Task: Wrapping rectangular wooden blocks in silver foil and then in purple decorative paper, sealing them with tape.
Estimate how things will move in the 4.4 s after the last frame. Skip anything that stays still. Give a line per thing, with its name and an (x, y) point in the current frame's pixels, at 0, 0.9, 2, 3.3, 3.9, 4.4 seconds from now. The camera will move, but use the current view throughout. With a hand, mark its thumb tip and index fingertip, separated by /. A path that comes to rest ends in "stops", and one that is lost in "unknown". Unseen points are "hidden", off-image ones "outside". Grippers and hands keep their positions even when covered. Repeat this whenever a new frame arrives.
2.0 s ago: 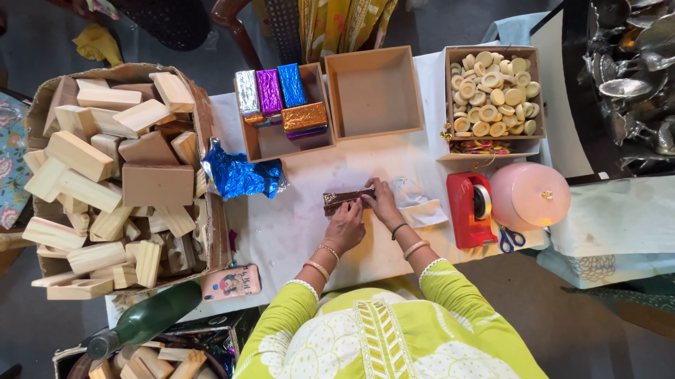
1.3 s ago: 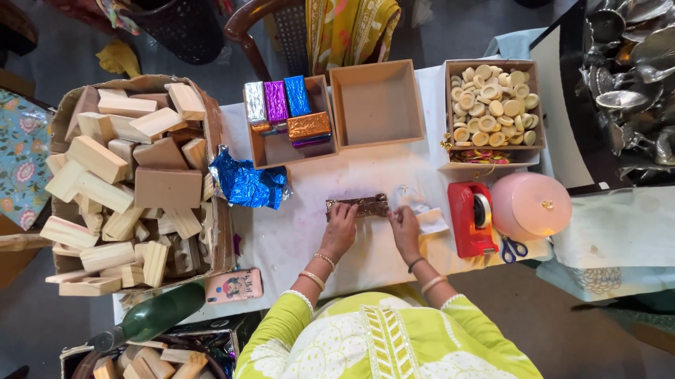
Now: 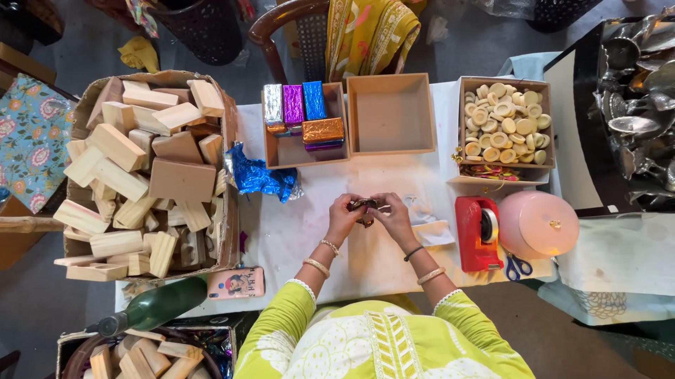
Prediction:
left hand: (365, 207)/(360, 200) (359, 209)/(353, 204) (359, 219)/(365, 209) (363, 213)/(366, 200) stops

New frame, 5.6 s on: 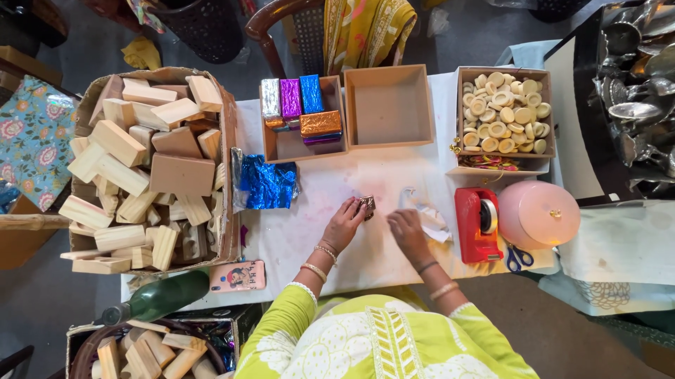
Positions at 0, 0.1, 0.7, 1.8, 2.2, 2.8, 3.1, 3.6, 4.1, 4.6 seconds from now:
right hand: (390, 222)/(390, 218) (413, 228)/(414, 222) (495, 247)/(497, 245) (492, 255)/(495, 257) (490, 254)/(491, 256) (391, 217)/(394, 216) (366, 199)/(369, 199) (362, 201)/(368, 195) (367, 207)/(372, 198) (367, 204)/(372, 195)

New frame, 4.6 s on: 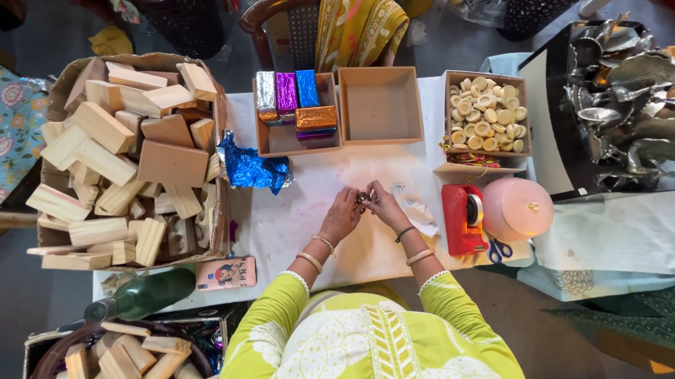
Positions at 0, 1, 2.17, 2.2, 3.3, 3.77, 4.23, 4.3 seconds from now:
block wrapped in bronze foil: (363, 200) (356, 204) (354, 202) (354, 202) stops
left hand: (360, 209)/(361, 191) (346, 215)/(342, 196) (351, 208)/(351, 195) (352, 208)/(351, 195) (350, 197)/(348, 197) (347, 207)/(340, 202) stops

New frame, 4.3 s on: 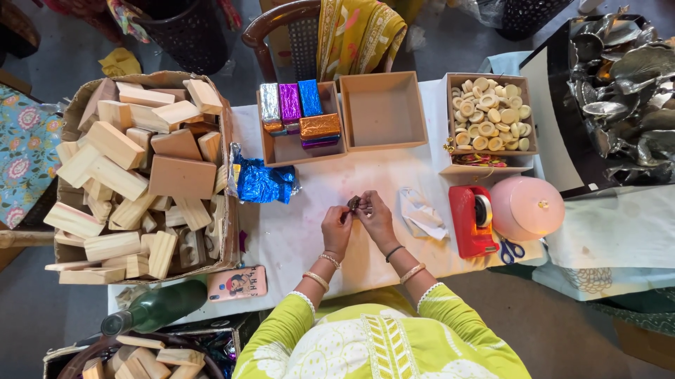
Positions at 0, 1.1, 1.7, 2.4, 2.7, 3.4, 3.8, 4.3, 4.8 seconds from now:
right hand: (357, 209)/(363, 197) (358, 203)/(357, 201) (360, 205)/(359, 197) (362, 203)/(360, 202) (360, 203)/(360, 195) (359, 212)/(359, 207) (361, 217)/(357, 210) (371, 222)/(377, 209) (488, 236)/(504, 226)

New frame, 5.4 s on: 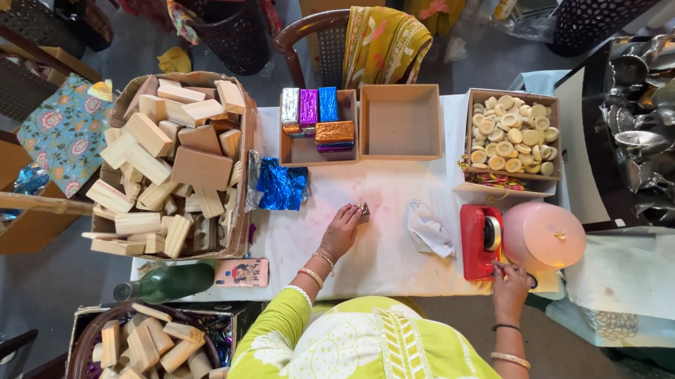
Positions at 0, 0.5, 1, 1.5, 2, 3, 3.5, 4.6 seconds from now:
block wrapped in bronze foil: (362, 213) (362, 212) (363, 212) (362, 212) (363, 213) (361, 216) (361, 217) (363, 244)
left hand: (355, 226)/(360, 210) (354, 226)/(360, 210) (354, 227)/(361, 210) (354, 228)/(360, 211) (355, 229)/(360, 212) (354, 230)/(360, 217) (353, 230)/(358, 219) (360, 244)/(348, 237)
right hand: (495, 267)/(495, 262) (495, 269)/(498, 265) (498, 273)/(504, 271) (496, 277)/(502, 279) (485, 284)/(489, 283) (363, 214)/(367, 212) (361, 217)/(372, 210) (385, 237)/(377, 240)

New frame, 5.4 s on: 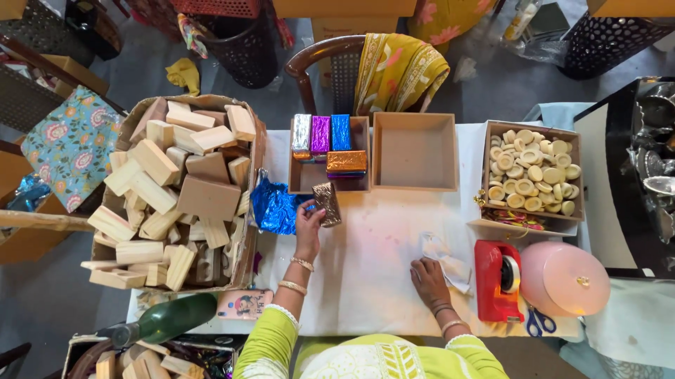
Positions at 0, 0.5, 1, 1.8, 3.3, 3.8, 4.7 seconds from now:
block wrapped in bronze foil: (327, 204) (320, 172) (312, 160) (296, 128) (303, 123) stops
left hand: (322, 210)/(314, 200) (322, 179)/(302, 170) (312, 166)/(291, 160) (301, 133)/(282, 126) (320, 173)/(296, 152) (207, 240)/(191, 226) (287, 241)/(291, 224)
right hand: (412, 271)/(413, 263) (413, 272)/(414, 264) (414, 272)/(415, 264) (415, 272)/(416, 264) (419, 267)/(420, 261) (419, 266)/(419, 260) (432, 266)/(437, 253)

